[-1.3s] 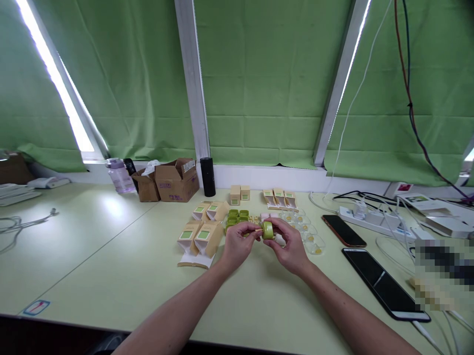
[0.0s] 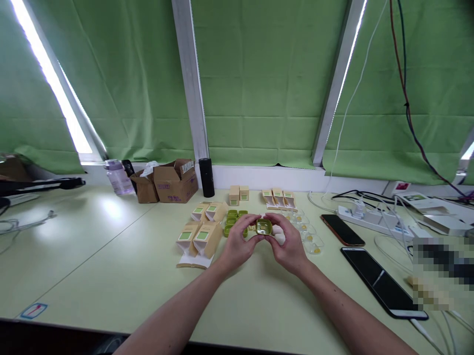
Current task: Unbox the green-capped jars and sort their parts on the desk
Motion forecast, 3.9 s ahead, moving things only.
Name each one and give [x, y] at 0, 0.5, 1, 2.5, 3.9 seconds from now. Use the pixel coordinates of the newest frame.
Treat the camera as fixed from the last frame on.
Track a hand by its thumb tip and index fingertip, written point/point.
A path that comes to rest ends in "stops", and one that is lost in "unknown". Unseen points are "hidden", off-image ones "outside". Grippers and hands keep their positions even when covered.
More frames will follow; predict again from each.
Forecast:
green square jar cap: [264, 227] [263, 229] [264, 232] [264, 228] [245, 211]
left hand: [264, 234]/[263, 218] [262, 235]/[264, 221] [262, 237]/[267, 223] [259, 233]/[264, 221] [244, 218]/[240, 205]
right hand: [268, 235]/[265, 216] [270, 231]/[262, 225] [271, 230]/[265, 232] [269, 231]/[267, 237] [263, 236]/[260, 240]

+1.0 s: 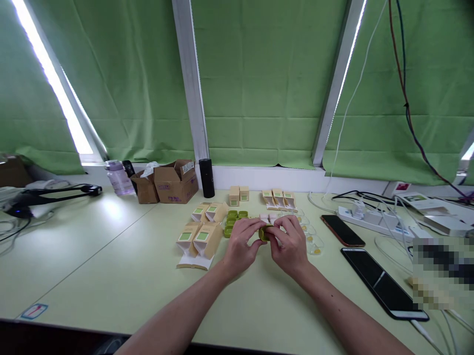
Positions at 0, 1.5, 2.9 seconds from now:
green square jar cap: [264, 233] [264, 229] [245, 212]
left hand: [262, 237]/[267, 224] [259, 234]/[264, 222] [244, 219]/[240, 205]
right hand: [271, 231]/[265, 232] [269, 231]/[267, 238] [263, 236]/[260, 240]

